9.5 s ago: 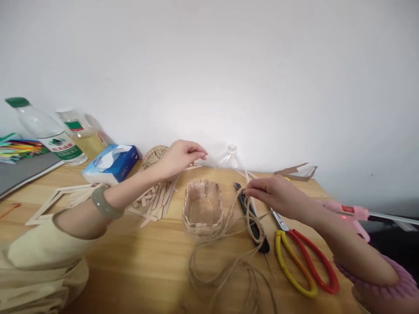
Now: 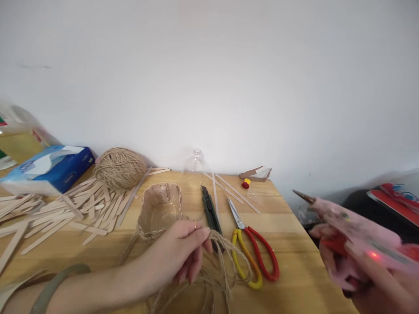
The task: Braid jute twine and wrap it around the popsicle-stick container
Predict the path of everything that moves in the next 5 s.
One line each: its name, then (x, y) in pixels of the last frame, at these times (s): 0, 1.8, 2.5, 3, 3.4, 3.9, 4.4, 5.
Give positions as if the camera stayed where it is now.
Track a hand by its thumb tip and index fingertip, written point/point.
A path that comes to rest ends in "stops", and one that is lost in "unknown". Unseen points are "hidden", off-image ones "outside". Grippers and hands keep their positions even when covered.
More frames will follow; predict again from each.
braided jute twine: (130, 248) (133, 237) (74, 233) (36, 242) (41, 238) (67, 305) (86, 306) (82, 288)
bunch of loose jute strands: (209, 279) (216, 268) (180, 283) (165, 285) (167, 287) (154, 293) (166, 286) (161, 281)
pink hot glue gun: (357, 235) (290, 211) stops
left hand: (211, 227)/(208, 249) (212, 223)/(208, 245) (175, 238)/(183, 232) (162, 238)/(170, 223) (167, 230)/(167, 223) (170, 221)/(156, 255) (174, 223)/(171, 239) (175, 215)/(168, 231)

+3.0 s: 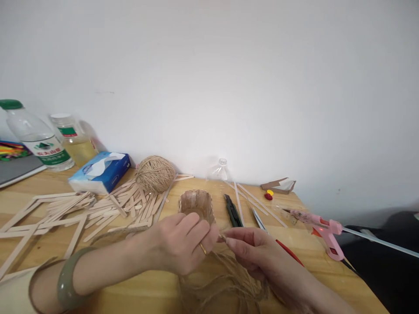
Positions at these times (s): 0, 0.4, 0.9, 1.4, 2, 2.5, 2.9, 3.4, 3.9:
braided jute twine: (121, 232) (120, 230) (150, 286) (158, 291) (155, 275) (155, 277) (153, 275) (160, 273) (164, 275)
bunch of loose jute strands: (219, 283) (218, 286) (215, 288) (219, 285) (216, 279) (217, 280) (221, 272) (230, 276) (228, 276)
red and yellow scissors: (275, 243) (275, 243) (275, 243) (275, 243) (275, 243) (275, 243) (275, 243) (275, 243) (286, 259)
left hand: (211, 241)/(215, 228) (212, 234)/(210, 227) (220, 226)/(209, 255) (221, 228)/(217, 242) (221, 221)/(213, 235) (223, 226)/(213, 240) (221, 226)/(211, 235) (224, 227)/(223, 232) (221, 222)/(224, 217)
right hand: (223, 236)/(217, 245) (225, 235)/(221, 232) (232, 237)/(225, 225) (232, 228)/(224, 222) (229, 232)/(226, 209) (230, 231)/(221, 233) (254, 241)/(234, 207) (283, 262)/(284, 257) (293, 280)/(283, 259)

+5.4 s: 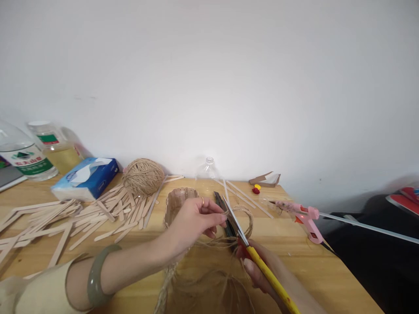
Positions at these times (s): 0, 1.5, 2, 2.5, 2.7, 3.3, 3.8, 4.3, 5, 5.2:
braided jute twine: (168, 281) (143, 279) (169, 280) (157, 266) (154, 264) (114, 205) (58, 227) (68, 225) (126, 192) (151, 240)
bunch of loose jute strands: (216, 275) (215, 271) (220, 269) (206, 266) (204, 266) (248, 116) (105, 30) (136, 173) stops
red and yellow scissors: (255, 257) hidden hidden (269, 250) (271, 244) stops
left hand: (227, 217)/(223, 215) (220, 226)/(223, 213) (228, 206)/(227, 221) (204, 179)/(207, 195) (206, 179)/(210, 195) (76, 112)/(81, 114) (51, 107)/(47, 110) (41, 102)/(38, 106) (48, 134)/(61, 132) (113, 197)/(131, 190)

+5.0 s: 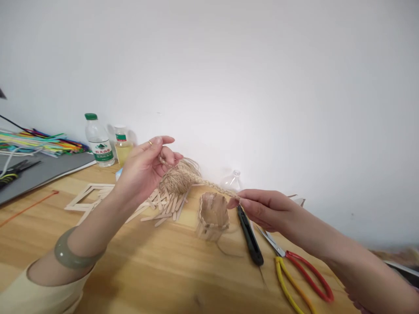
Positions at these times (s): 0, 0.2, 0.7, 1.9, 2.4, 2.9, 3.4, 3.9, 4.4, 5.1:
braided jute twine: (204, 183) (203, 223) (200, 269) (188, 252) (206, 227) (208, 223) (209, 220) (210, 219) (208, 238) (204, 244)
popsicle-stick container: (213, 215) (213, 215) (213, 215) (213, 215) (213, 215) (213, 215) (213, 207) (214, 209) (209, 255) (203, 257)
left hand: (164, 140)/(173, 140) (183, 186)/(188, 184) (228, 216)/(227, 210) (182, 200)/(192, 194) (190, 224)/(192, 224) (188, 220)/(194, 208) (190, 216)/(196, 204) (189, 213)/(194, 207) (189, 250)/(182, 261) (202, 224)/(204, 213)
right hand: (239, 200)/(229, 211) (248, 251)/(243, 265) (246, 286)/(248, 306) (222, 254)/(217, 256) (224, 232)/(221, 233) (226, 225)/(229, 215) (223, 223)/(226, 214) (230, 229)/(226, 216) (230, 261)/(236, 265) (228, 235)/(226, 229)

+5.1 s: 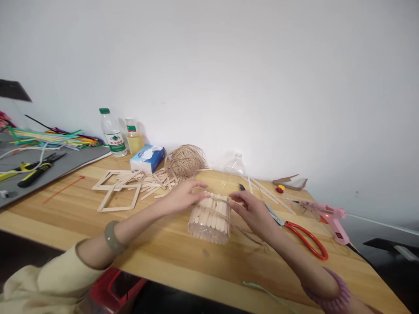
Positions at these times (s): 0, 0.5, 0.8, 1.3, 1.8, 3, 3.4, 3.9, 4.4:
braided jute twine: (211, 210) (211, 210) (211, 210) (211, 218) (212, 217) (214, 232) (211, 230) (210, 223) (210, 224)
left hand: (208, 194)/(209, 187) (216, 195)/(210, 204) (200, 198)/(202, 197) (188, 217)/(193, 210) (187, 212)/(192, 209) (185, 220)/(182, 239) (192, 221)/(190, 231) (192, 215)/(188, 228) (190, 214)/(185, 227)
right hand: (231, 202)/(229, 199) (220, 195)/(218, 201) (225, 208)/(221, 206) (236, 224)/(232, 228) (243, 228)/(241, 232) (256, 236)/(242, 233) (228, 227)/(235, 242) (226, 220)/(238, 233) (229, 222)/(240, 234)

